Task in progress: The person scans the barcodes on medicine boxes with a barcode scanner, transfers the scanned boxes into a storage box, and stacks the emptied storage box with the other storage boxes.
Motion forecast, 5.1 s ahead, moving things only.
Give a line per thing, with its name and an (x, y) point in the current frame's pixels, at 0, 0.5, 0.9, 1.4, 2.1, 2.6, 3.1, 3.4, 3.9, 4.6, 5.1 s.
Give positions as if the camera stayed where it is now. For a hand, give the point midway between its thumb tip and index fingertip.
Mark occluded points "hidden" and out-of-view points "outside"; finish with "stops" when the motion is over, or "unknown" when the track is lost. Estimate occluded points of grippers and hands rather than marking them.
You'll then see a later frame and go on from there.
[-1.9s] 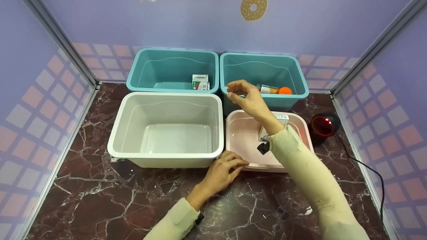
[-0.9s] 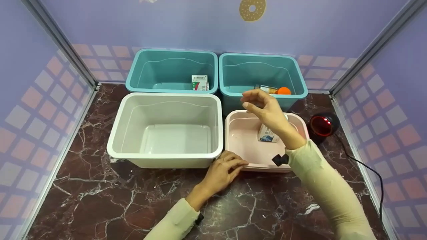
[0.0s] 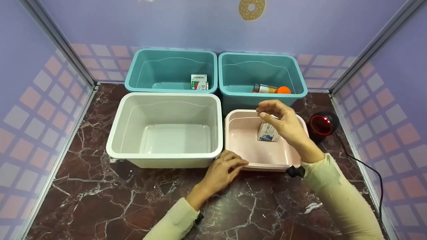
white and blue medicine box: (270, 128) (270, 128) (270, 128) (270, 128) (271, 127) (271, 128) (269, 130) (269, 132) (269, 132) (275, 129) (284, 127)
right hand: (257, 108) (265, 114) (272, 117) (278, 118) (287, 116) (283, 119) (280, 122) (277, 125) (274, 127) (282, 123) (291, 120)

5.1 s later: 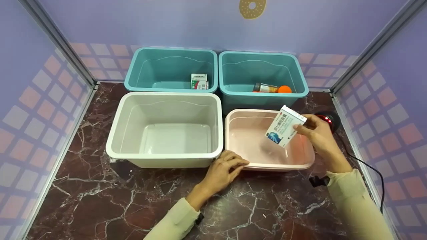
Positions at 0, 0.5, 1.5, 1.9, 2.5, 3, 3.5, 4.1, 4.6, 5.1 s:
white and blue medicine box: (285, 127) (298, 125) (329, 125) (335, 126) (335, 133) (330, 139) (327, 142) stops
right hand: (292, 120) (305, 118) (338, 119) (344, 120) (344, 127) (336, 133) (332, 135) stops

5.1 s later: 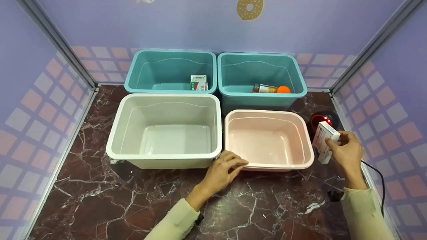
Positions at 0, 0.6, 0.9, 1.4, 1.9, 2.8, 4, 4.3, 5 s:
white and blue medicine box: (326, 142) (326, 142) (326, 141) (325, 141) (326, 143) (321, 142) (328, 127) (327, 124) (313, 113)
right hand: (329, 133) (330, 133) (330, 133) (329, 133) (330, 134) (324, 134) (334, 119) (333, 115) (319, 104)

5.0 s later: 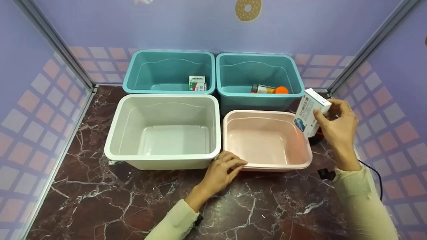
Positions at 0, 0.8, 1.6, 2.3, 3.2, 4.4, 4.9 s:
white and blue medicine box: (311, 113) (288, 102) (265, 93) (243, 86) (222, 76) (206, 70) (201, 74)
right hand: (318, 104) (295, 94) (272, 84) (249, 78) (228, 69) (213, 66) (207, 70)

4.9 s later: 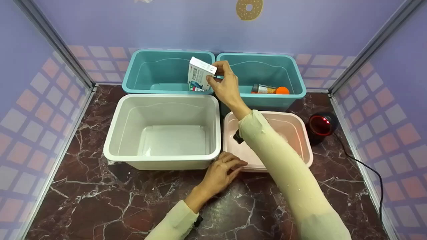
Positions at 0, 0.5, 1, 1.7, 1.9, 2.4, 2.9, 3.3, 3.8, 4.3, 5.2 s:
white and blue medicine box: (201, 74) (196, 90) stops
right hand: (207, 69) (207, 75) (214, 82) (234, 86) (241, 86) (258, 90) (269, 96) (279, 99) (289, 105) (298, 112) (301, 118)

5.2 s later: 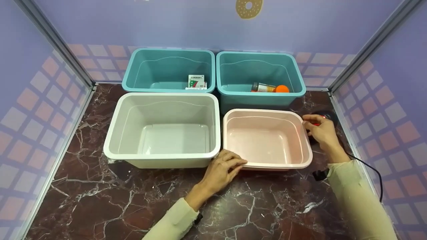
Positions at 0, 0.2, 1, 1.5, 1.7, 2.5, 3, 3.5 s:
pink plastic storage box: (267, 140) (267, 140) (269, 141) (274, 138) (276, 134) (273, 120) (256, 112) (234, 109)
left hand: (242, 162) (242, 162) (243, 164) (246, 162) (247, 159) (236, 148) (215, 140) (194, 136)
right hand: (301, 117) (301, 117) (302, 119) (308, 114) (312, 110) (319, 94) (306, 88) (288, 85)

